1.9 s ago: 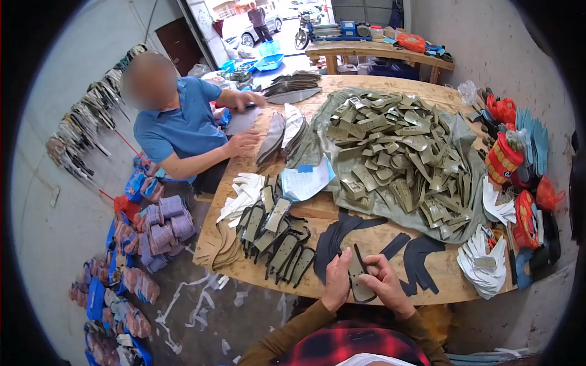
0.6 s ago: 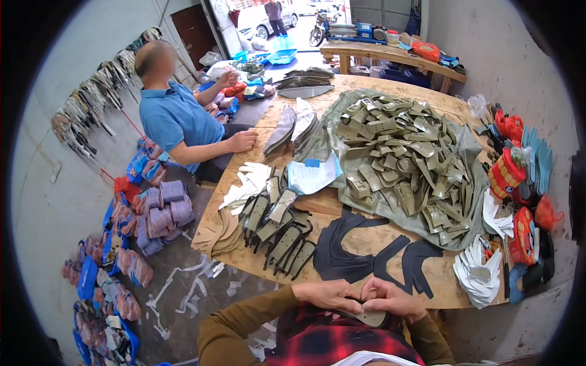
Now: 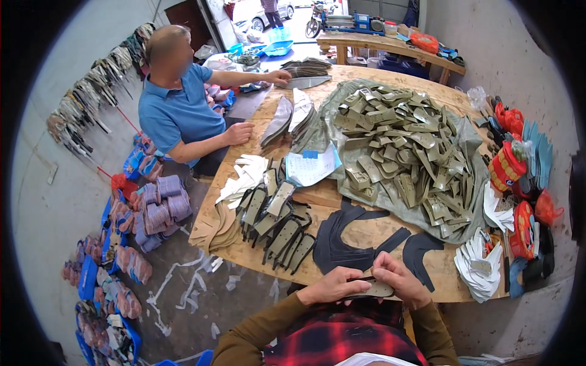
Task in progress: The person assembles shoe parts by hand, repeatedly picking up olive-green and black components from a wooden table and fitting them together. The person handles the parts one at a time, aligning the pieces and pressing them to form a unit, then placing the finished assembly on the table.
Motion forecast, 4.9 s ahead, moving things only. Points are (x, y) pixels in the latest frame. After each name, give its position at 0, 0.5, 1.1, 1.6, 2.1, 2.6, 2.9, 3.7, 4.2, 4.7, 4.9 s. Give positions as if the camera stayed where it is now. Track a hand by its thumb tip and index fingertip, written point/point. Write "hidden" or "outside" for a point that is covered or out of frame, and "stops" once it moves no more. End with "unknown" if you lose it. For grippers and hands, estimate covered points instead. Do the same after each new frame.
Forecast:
olive plate with black edging: (374, 289) (381, 276) (366, 268) (363, 271) (365, 278) (362, 280) (310, 230) (276, 217) stops
black curved strip: hidden hidden hidden hidden hidden hidden (386, 259) (370, 258) (336, 257) (352, 258) (361, 265)
olive perforated plate: hidden hidden hidden hidden (361, 176) (361, 176) (361, 176) (361, 176) (354, 173) (409, 221) (400, 249)
left hand: (368, 285)/(365, 290) (376, 276)/(374, 283) (359, 267)/(365, 269) (349, 257)/(362, 284) (367, 285)/(371, 290) (362, 272)/(374, 285) (310, 237)/(318, 240) (367, 262)/(377, 266) (322, 251)/(332, 247) (334, 245)/(351, 241) (346, 251)/(363, 247)
right hand: (378, 268)/(377, 269) (394, 251)/(387, 258) (386, 254)/(370, 244) (382, 254)/(375, 248) (370, 269)/(368, 263) (380, 259)/(372, 270) (366, 281)/(362, 275) (376, 274)/(378, 267) (347, 181)/(360, 171) (408, 227)/(407, 219) (396, 259)/(399, 246)

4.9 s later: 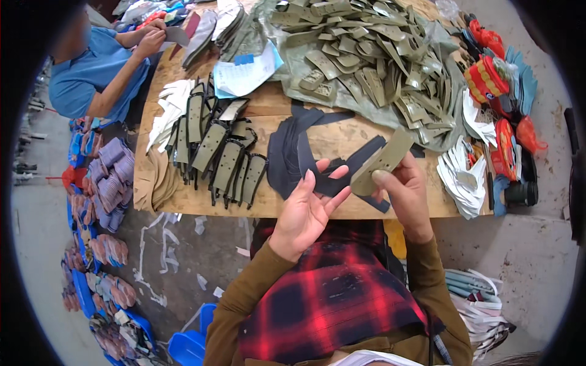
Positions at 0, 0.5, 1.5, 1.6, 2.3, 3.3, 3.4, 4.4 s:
black curved strip: (330, 185) (326, 186) (322, 187) (326, 192) (320, 195) (317, 190) (321, 191) (337, 147)
olive perforated plate: (382, 163) (355, 176) (350, 209) (350, 210) (344, 211) (338, 198) (340, 198) (347, 173)
left hand: (307, 170)/(328, 161) (314, 175)/(334, 165) (315, 183)/(316, 179) (319, 192)/(320, 184) (312, 195)/(315, 189) (309, 186)/(309, 186) (310, 187)/(309, 185) (320, 155)/(340, 156)
right hand: (376, 174)/(376, 156) (346, 188)/(349, 165) (353, 216)/(353, 204) (353, 218)/(351, 208) (346, 217)/(346, 207) (338, 210)/(341, 196) (340, 209)/(342, 196) (340, 185)/(338, 161)

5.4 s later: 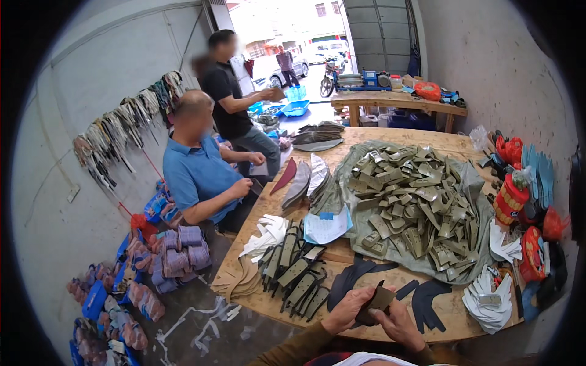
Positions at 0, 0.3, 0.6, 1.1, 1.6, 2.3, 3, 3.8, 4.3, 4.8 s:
black curved strip: (375, 291) (374, 295) (376, 295) (381, 296) (379, 300) (378, 305) (377, 307) (371, 310) (376, 328) (372, 301)
olive perforated plate: (376, 304) (378, 307) (381, 313) (383, 308) (381, 315) (359, 324) (362, 318) (367, 316) (368, 331) (363, 319)
left hand: (371, 286)/(388, 290) (373, 294)/(382, 297) (382, 294)/(395, 300) (374, 307)/(380, 307) (373, 319)/(382, 298) (359, 327)/(360, 315) (355, 320)/(361, 312) (360, 317)/(363, 310) (371, 331)/(375, 328) (362, 292)/(363, 305)
right hand: (374, 312)/(375, 299) (372, 317)/(372, 301) (378, 321)/(377, 311) (379, 317)/(380, 306) (378, 317)/(380, 303) (376, 310)/(372, 310) (376, 308)/(371, 307) (406, 303)/(393, 301) (383, 308)/(379, 313) (369, 305)/(371, 312)

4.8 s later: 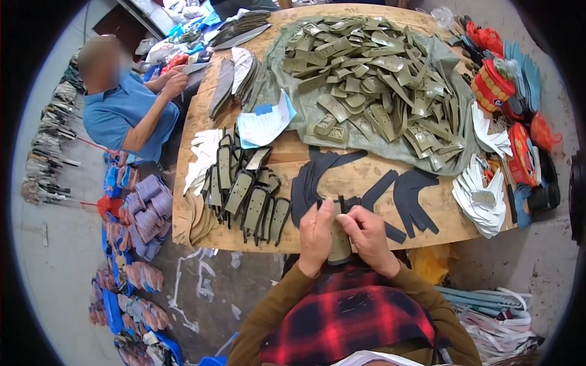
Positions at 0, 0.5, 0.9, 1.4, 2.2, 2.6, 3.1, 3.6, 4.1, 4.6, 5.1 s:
black curved strip: (344, 210) (351, 210) (349, 204) (351, 250) (363, 221) (365, 198) (359, 208) (346, 216) (219, 144) stops
olive perforated plate: (338, 236) (349, 227) (346, 218) (364, 260) (370, 232) (357, 218) (356, 237) (342, 240) (215, 161) stops
black curved strip: hidden hidden hidden hidden hidden (370, 197) (370, 197) (370, 197) (368, 204) (349, 210) (314, 219)
left hand: (328, 201)/(334, 217) (338, 203)/(343, 211) (331, 195)/(343, 197) (355, 263)/(356, 264) (365, 239)/(367, 238) (347, 220)/(355, 211) (353, 232)/(366, 245) (340, 241)/(353, 250) (226, 181)/(212, 167) (350, 211)/(368, 214) (296, 216)/(307, 208)
right hand: (341, 217)/(346, 225) (353, 226)/(363, 228) (355, 219)/(358, 204) (358, 246)/(358, 244) (380, 200)/(368, 210) (359, 215)/(357, 194) (354, 215)/(353, 213) (349, 231)/(343, 210) (370, 221)/(374, 215) (373, 227)/(368, 217) (343, 114)/(341, 109)

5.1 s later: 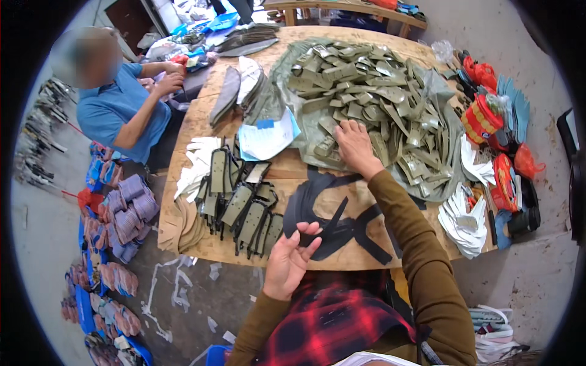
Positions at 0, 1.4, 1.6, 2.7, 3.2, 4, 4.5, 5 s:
black curved strip: (320, 237) (351, 240) (350, 244) (343, 239) (347, 235) (365, 241) (358, 243) (362, 234)
olive perforated plate: (341, 131) (361, 266) (395, 231) (366, 240) (362, 259) (354, 263) (354, 255) (354, 258)
left hand: (294, 233)/(305, 226) (331, 232)/(349, 223) (330, 235)/(345, 226) (331, 238)/(346, 228) (338, 243)/(343, 234) (332, 264)/(342, 251) (340, 262)/(343, 247) (350, 243)/(348, 246)
right hand: (341, 138)/(339, 132) (361, 268)/(356, 256) (390, 240)/(391, 229) (360, 249)/(362, 238) (361, 267)/(366, 252) (356, 268)/(357, 259) (357, 265)/(360, 257) (349, 270)/(350, 256)

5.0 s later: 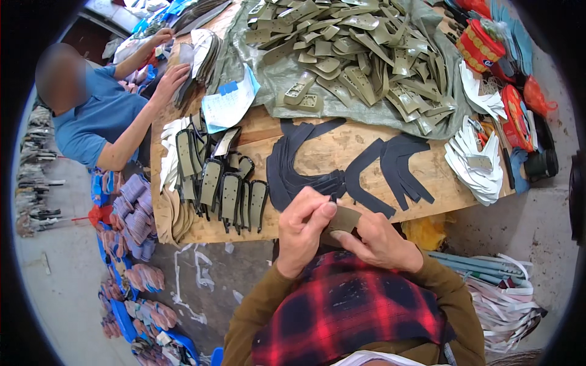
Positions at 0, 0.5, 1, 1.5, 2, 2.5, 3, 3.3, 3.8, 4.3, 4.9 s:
black curved strip: (331, 201) (337, 203) (322, 211) (334, 196) (336, 201) (336, 202) (337, 204) (333, 193) (345, 216) (328, 196) (331, 248)
olive perforated plate: (341, 222) (348, 212) (337, 213) (324, 232) (326, 228) (326, 218) (329, 215) (324, 198) (336, 226) (326, 216) (352, 256)
left hand: (334, 204)/(334, 207) (324, 210)/(332, 223) (341, 223)/(342, 208) (327, 229)/(321, 218) (320, 224)/(318, 217) (322, 219)/(317, 212) (321, 214)/(318, 207) (318, 207)/(315, 199) (340, 225)/(343, 221) (304, 178)/(314, 197) (341, 262)/(337, 249)
right hand: (339, 237)/(338, 219) (348, 224)/(343, 212) (340, 229)/(333, 206) (345, 209)/(333, 203) (337, 205)/(334, 203) (338, 205)/(331, 201) (350, 207)/(337, 203) (368, 184)/(353, 176) (341, 190)/(342, 200) (326, 210)/(336, 216) (347, 248)/(359, 244)

